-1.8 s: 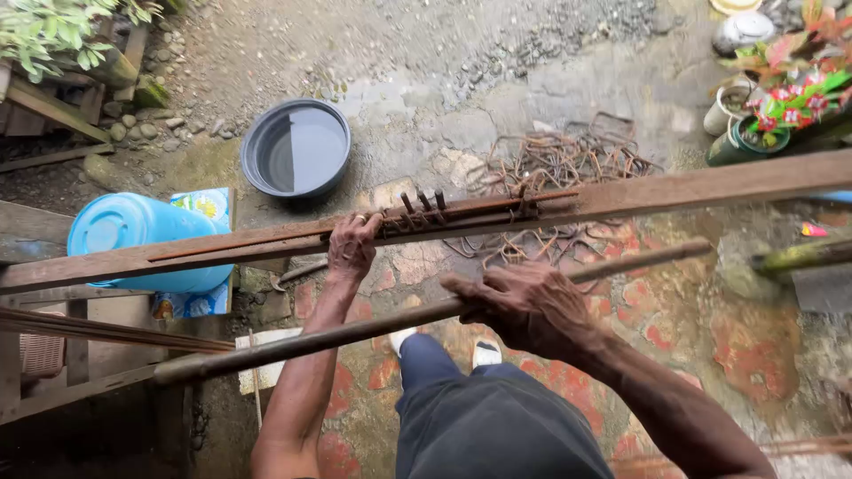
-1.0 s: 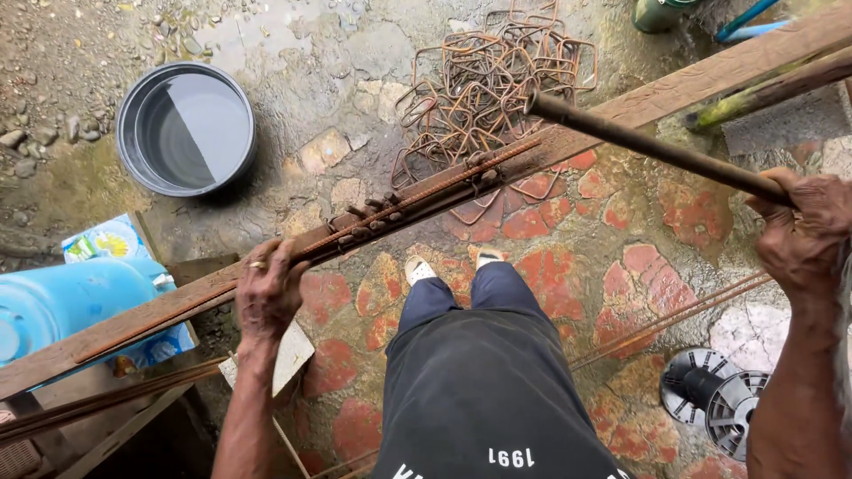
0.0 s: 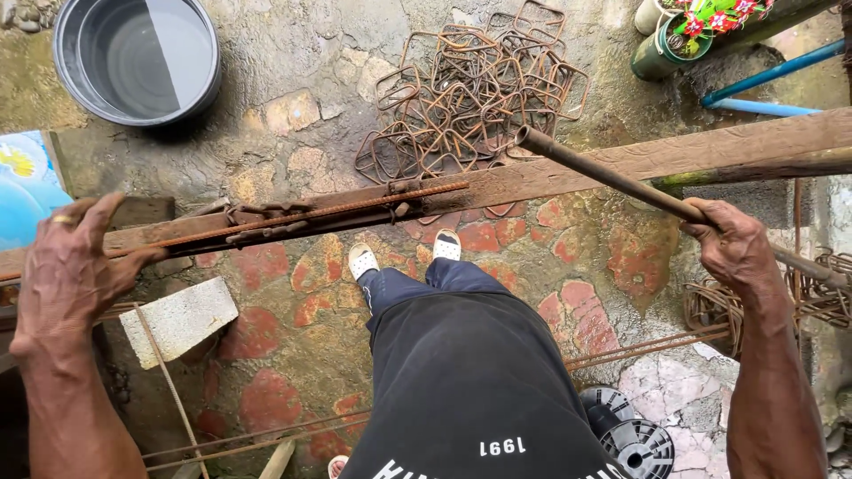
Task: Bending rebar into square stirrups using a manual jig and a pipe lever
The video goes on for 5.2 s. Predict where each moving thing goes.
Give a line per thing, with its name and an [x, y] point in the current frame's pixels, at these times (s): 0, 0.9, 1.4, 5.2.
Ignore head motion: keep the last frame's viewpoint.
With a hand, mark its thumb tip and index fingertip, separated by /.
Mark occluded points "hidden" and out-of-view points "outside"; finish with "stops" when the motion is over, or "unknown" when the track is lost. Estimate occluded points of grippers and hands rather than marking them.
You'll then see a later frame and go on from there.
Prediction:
long metal pipe lever: [686, 212] [667, 210] [657, 195] [757, 159]
left hand: [160, 257]/[120, 192] [342, 203]/[354, 196] [338, 209]/[351, 202] unknown
right hand: [691, 225]/[683, 202] [691, 224]/[677, 204] [684, 209]/[673, 186] [653, 175]/[632, 157]

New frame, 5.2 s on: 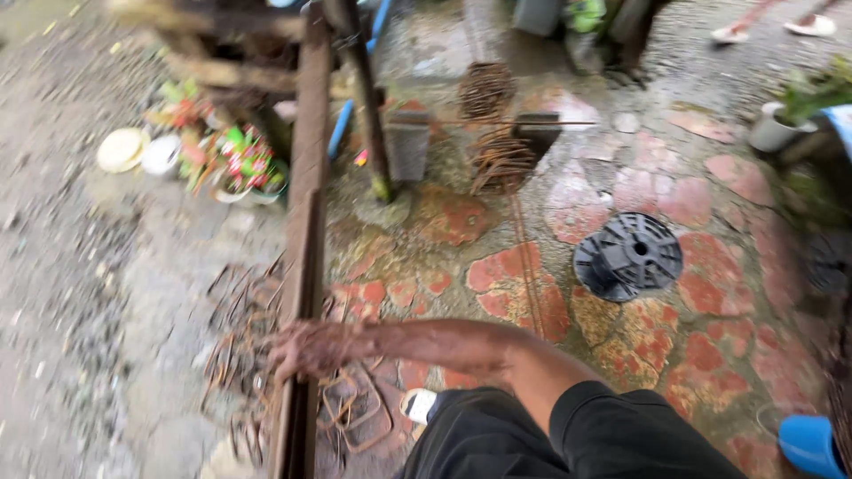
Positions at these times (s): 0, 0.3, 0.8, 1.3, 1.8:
long metal pipe lever: [306, 273] [278, 399] [300, 305] [297, 318] [288, 342]
right hand: [297, 364]/[278, 378] [306, 340]/[279, 339] [303, 280]/[292, 284] [302, 294]/[282, 305] [292, 325]/[274, 340]

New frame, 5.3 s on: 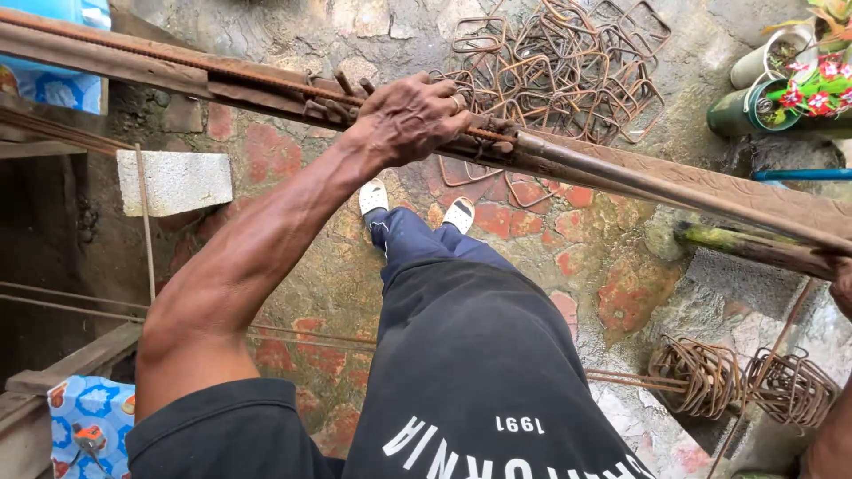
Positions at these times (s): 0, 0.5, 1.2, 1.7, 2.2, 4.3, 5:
long metal pipe lever: hidden hidden [734, 240] [733, 226] [696, 198] hidden hidden
rusty rebar rod: [273, 82] [298, 81] [304, 83] [298, 84] [298, 83] [297, 92] [282, 72]
left hand: [453, 117]/[453, 116] [445, 112]/[455, 114] [431, 117]/[445, 113] [436, 115]/[445, 117] [436, 119]/[449, 116] [224, 119]/[226, 70] [218, 100]/[225, 63]

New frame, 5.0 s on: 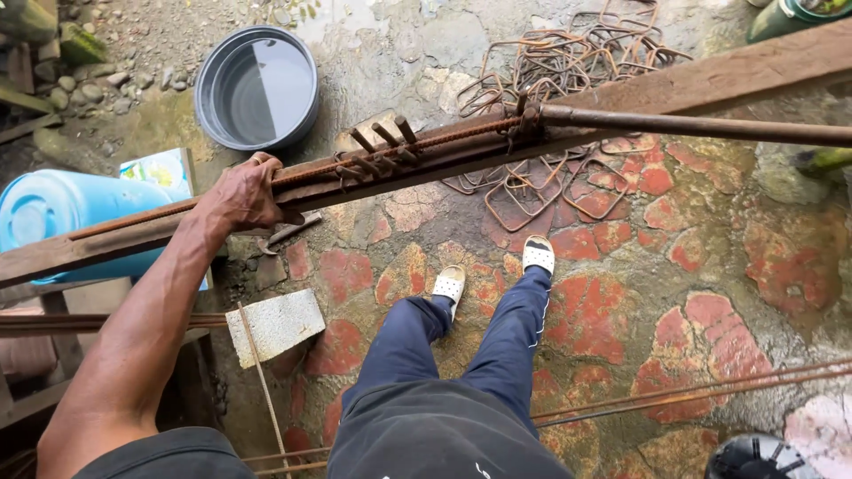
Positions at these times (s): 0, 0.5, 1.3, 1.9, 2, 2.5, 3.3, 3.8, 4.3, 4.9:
long metal pipe lever: hidden hidden [547, 385] [564, 347] [568, 354] [569, 351] [554, 364] [529, 357] [441, 339] [349, 285]
rusty rebar rod: [326, 168] [301, 172] [294, 191] [296, 200] [292, 207] [297, 199] [298, 201] [309, 194] [301, 202] [291, 202]
left hand: [285, 209]/[283, 179] [299, 218]/[273, 178] [304, 229]/[274, 192] [312, 231]/[273, 202] [316, 233]/[274, 204] [317, 231]/[276, 205] [317, 238]/[283, 195] [321, 228]/[283, 199] stops

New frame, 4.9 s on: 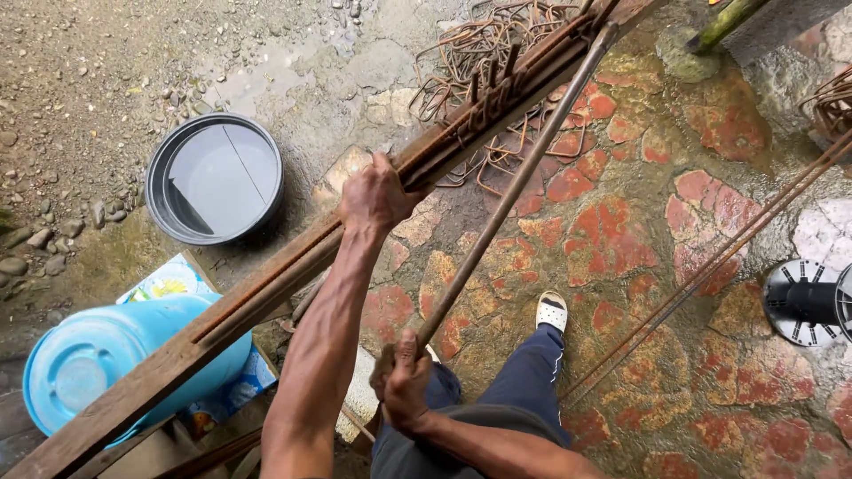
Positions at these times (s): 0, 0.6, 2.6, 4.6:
long metal pipe lever: [502, 210] [543, 203] [702, 105] [751, 157]
rusty rebar rod: [399, 173] [401, 170] [412, 191] hidden
left hand: [437, 183]/[386, 181] [421, 198]/[379, 179] [422, 164]/[410, 163] unknown
right hand: [404, 331]/[395, 369] [536, 200]/[520, 224] [683, 139]/[708, 141] [732, 154]/[754, 165]

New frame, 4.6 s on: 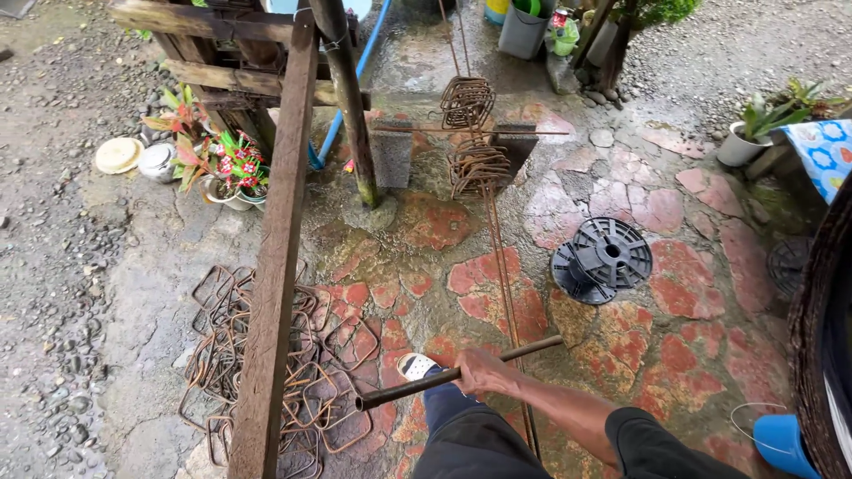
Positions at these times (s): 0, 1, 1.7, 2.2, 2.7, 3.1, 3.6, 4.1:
long metal pipe lever: [462, 371] [442, 355] [443, 340] [439, 324] [412, 308] [435, 303] [440, 297] [435, 304]
right hand: [451, 377]/[469, 380] [427, 356]/[445, 369] [424, 337]/[450, 348] [435, 330]/[443, 337] [391, 308]/[425, 313] [412, 309]/[443, 312] [425, 301]/[452, 297] [418, 318]/[440, 319]

